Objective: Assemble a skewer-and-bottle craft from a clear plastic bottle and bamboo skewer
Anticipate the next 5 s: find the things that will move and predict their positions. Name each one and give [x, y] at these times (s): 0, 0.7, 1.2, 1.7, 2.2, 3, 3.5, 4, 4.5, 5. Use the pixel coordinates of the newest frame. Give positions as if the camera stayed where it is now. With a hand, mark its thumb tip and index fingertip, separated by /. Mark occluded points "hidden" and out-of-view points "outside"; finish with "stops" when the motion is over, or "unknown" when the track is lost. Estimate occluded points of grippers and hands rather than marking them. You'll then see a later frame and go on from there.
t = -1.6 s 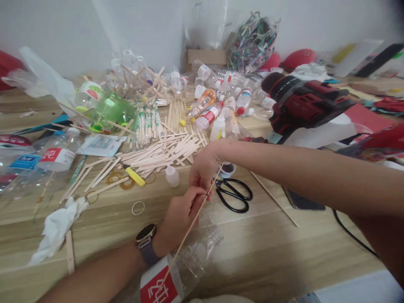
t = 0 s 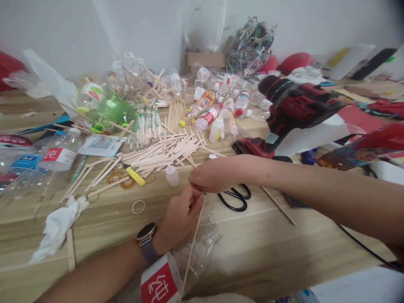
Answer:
bamboo skewer with white bottle cap: [199, 221] [209, 223] [213, 222] [212, 220] stops
left hand: [202, 195]/[201, 199] [200, 190]/[202, 192] [200, 188]/[203, 191] [201, 192]/[203, 196] [207, 194]/[203, 198] [206, 191]/[203, 195] [206, 192]/[205, 196] [206, 190]/[203, 198] [209, 191]/[202, 199] [211, 187]/[207, 196]
right hand: [204, 185]/[209, 196] [204, 186]/[206, 193] [208, 185]/[208, 190] [209, 187]/[208, 193] [208, 188]/[207, 195] [210, 188]/[209, 196] [210, 190]/[210, 196] [209, 190]/[208, 197] [210, 190]/[206, 194] [214, 188]/[207, 190]

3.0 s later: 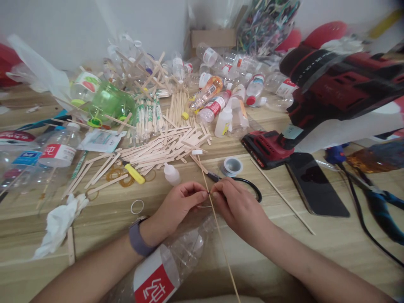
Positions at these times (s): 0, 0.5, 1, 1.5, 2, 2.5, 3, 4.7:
bamboo skewer with white bottle cap: [217, 225] [218, 224] [217, 225] [216, 226] [218, 228] [228, 220] [203, 214] [236, 186]
clear plastic bottle with red and white label: [163, 270] [163, 270] [163, 270] [163, 270] [163, 270] [163, 270] [164, 280] [173, 266]
left hand: [209, 194]/[206, 197] [209, 195]/[208, 198] [210, 192]/[206, 201] [212, 194]/[205, 202] [214, 192]/[209, 202] [218, 179]/[212, 190] [192, 166]/[188, 178] [215, 164]/[210, 178]
right hand: [214, 191]/[213, 199] [213, 192]/[213, 198] [213, 192]/[211, 199] [214, 193]/[210, 197] [218, 190]/[210, 193] [224, 197]/[218, 212] [221, 214]/[227, 226] [371, 190]/[313, 224]

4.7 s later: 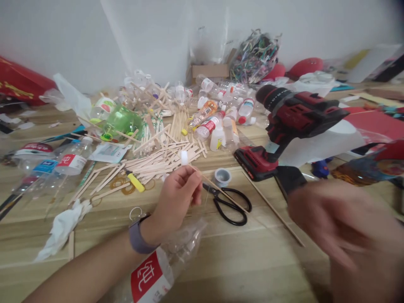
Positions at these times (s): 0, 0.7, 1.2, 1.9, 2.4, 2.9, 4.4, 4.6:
bamboo skewer with white bottle cap: [221, 191] [229, 223] [225, 223] [220, 221] [221, 222] [220, 222] [228, 218] [228, 217]
left hand: [203, 172]/[199, 184] [210, 189]/[207, 200] [211, 191]/[209, 200] [209, 194]/[210, 198] [209, 195]/[210, 200] [208, 196]/[211, 201] [209, 193]/[210, 197] [209, 191]/[208, 198]
right hand: [307, 189]/[284, 224] [212, 208]/[224, 223] [211, 210]/[223, 221] [214, 213]/[227, 223] [216, 215]/[228, 224] [217, 214]/[224, 224] [215, 201]/[208, 195] [215, 201]/[208, 197]

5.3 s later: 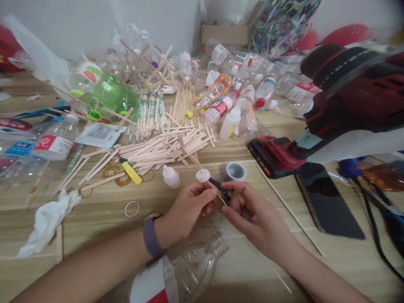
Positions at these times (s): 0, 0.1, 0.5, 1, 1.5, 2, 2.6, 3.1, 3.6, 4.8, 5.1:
left hand: [219, 190]/[215, 197] [219, 191]/[214, 197] [218, 191]/[212, 196] [219, 190]/[213, 195] [219, 191]/[213, 196] [218, 192]/[213, 196] [219, 191]/[213, 195] [212, 186]/[216, 198] [221, 198]/[217, 196] [214, 197]/[217, 195] [221, 194]/[217, 194]

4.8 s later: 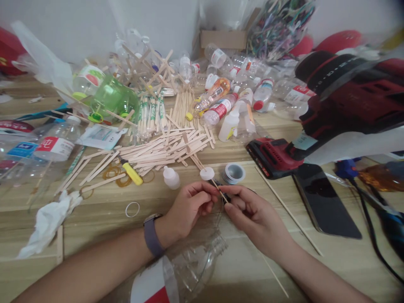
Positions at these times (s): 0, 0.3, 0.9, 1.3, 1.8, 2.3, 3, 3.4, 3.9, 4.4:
bamboo skewer with white bottle cap: [242, 228] [242, 228] [243, 227] [241, 226] [237, 225] [235, 222] [233, 216] [228, 209] [227, 208] [226, 206]
left hand: [214, 197]/[217, 195] [221, 194]/[216, 194] [221, 195]/[215, 197] [221, 196]/[215, 198] [222, 197]/[217, 198] [219, 197]/[214, 198] stops
right hand: [225, 203]/[218, 195] [224, 204]/[216, 195] [223, 207]/[214, 196] [225, 210]/[215, 199] [229, 208]/[213, 195] [225, 207]/[218, 185] [225, 205]/[226, 217] stops

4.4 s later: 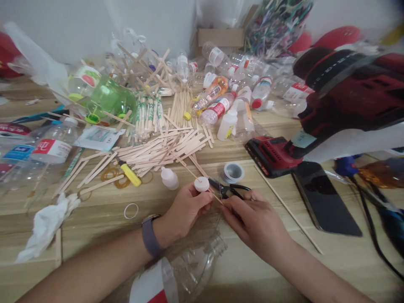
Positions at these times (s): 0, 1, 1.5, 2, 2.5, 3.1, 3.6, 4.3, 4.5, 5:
right hand: [226, 203]/[225, 214] [226, 203]/[226, 215] [224, 203]/[226, 215] [225, 204]/[226, 215] [224, 204]/[225, 215] [225, 204]/[225, 216] [225, 204]/[225, 216] [220, 206]/[223, 214] [231, 196]/[229, 206] unknown

